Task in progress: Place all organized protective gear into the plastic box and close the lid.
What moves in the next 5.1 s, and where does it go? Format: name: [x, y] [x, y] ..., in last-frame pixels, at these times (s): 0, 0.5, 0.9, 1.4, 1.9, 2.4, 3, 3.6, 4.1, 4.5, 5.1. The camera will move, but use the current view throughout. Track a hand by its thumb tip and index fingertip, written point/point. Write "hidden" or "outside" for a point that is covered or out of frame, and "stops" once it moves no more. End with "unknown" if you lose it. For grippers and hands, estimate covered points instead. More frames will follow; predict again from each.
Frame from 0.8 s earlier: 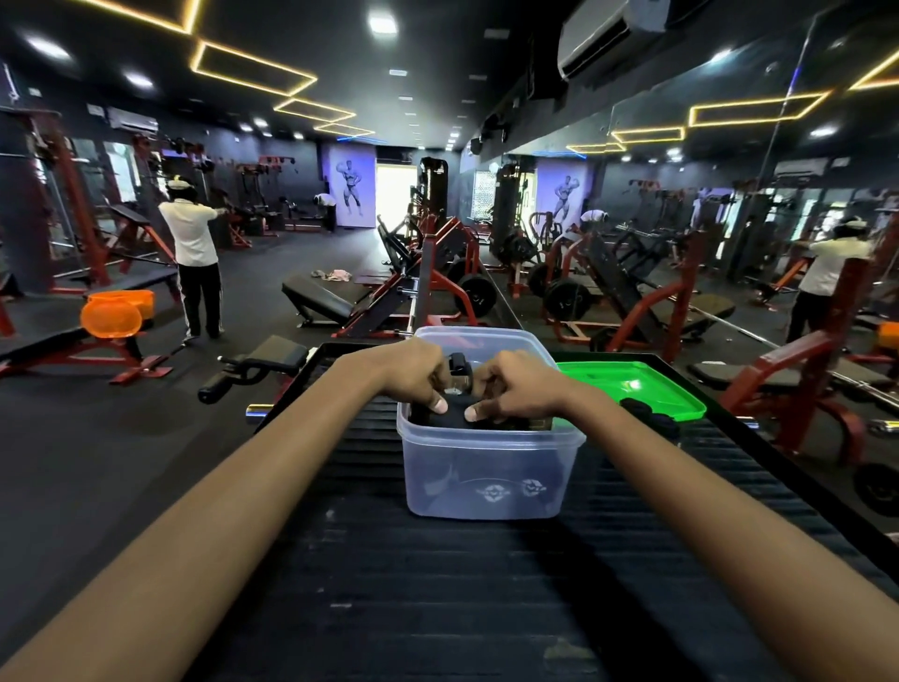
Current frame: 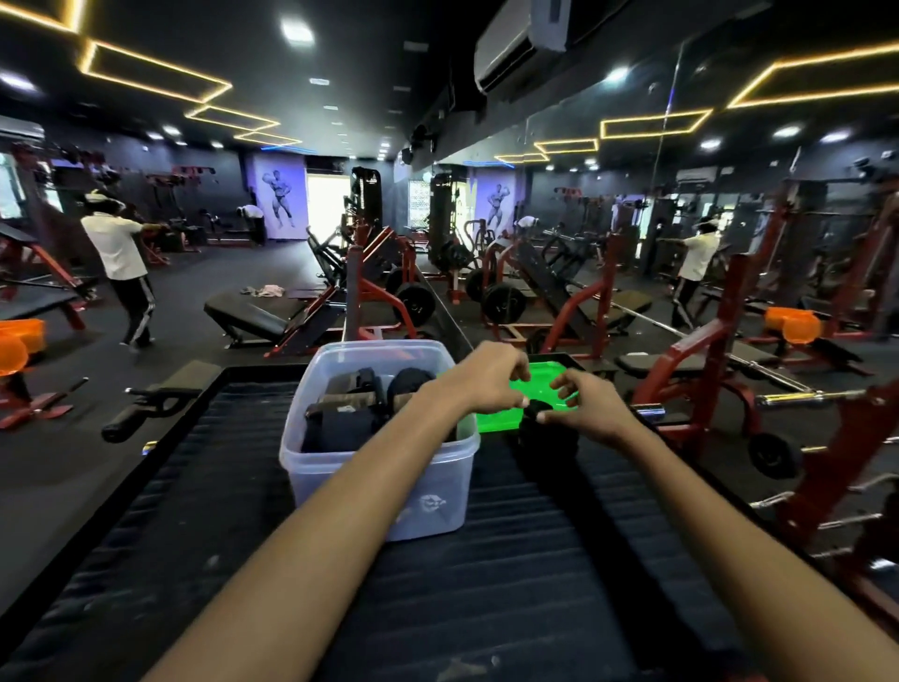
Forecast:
black rolled wrap with grey stripes: [534, 419] [550, 417] [542, 391] [395, 413] [404, 420] [416, 428] [403, 436] stops
black rolled wrap: [559, 439] [576, 428] [586, 393] [444, 393] [445, 420] [448, 425] stops
green plastic lid: [523, 394] [523, 394] [523, 394] [523, 394] [523, 394] [523, 394] [523, 394] [525, 394] [527, 403] [524, 402] [533, 409]
left hand: [528, 401]/[525, 374] [529, 429]/[552, 408] [539, 388]/[543, 364] [393, 402]/[394, 379] [411, 401]/[404, 398] [422, 413]/[416, 417] [467, 359]/[462, 359] [490, 359]/[482, 355] [504, 384]/[499, 367] [485, 379]/[481, 365] [478, 397]/[468, 396]
right hand: [539, 421]/[555, 396] [548, 456]/[568, 422] [567, 410]/[594, 379] [444, 405]/[443, 366] [424, 411]/[442, 403] [433, 401]/[463, 412] [532, 415]/[523, 409] [531, 413]/[550, 430] [564, 411]/[572, 401] [568, 412]/[592, 405] [589, 389]/[603, 388]

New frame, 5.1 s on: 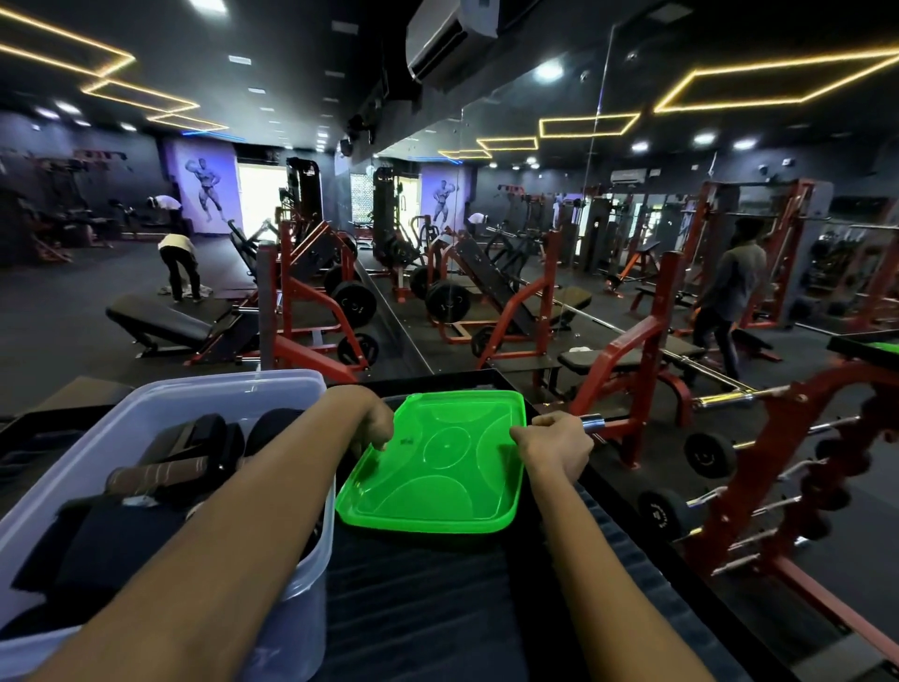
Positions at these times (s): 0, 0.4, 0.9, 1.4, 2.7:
green plastic lid: [441, 458] [453, 402] [258, 312] outside [126, 510]
left hand: [377, 441]/[368, 437] [371, 370]/[371, 374] [232, 308]/[255, 297] [88, 425]/[98, 396] [160, 386]/[158, 404]
right hand: [512, 426]/[529, 423] [540, 387]/[552, 367] [481, 300]/[460, 303] [318, 427]/[315, 424] [305, 365]/[332, 361]

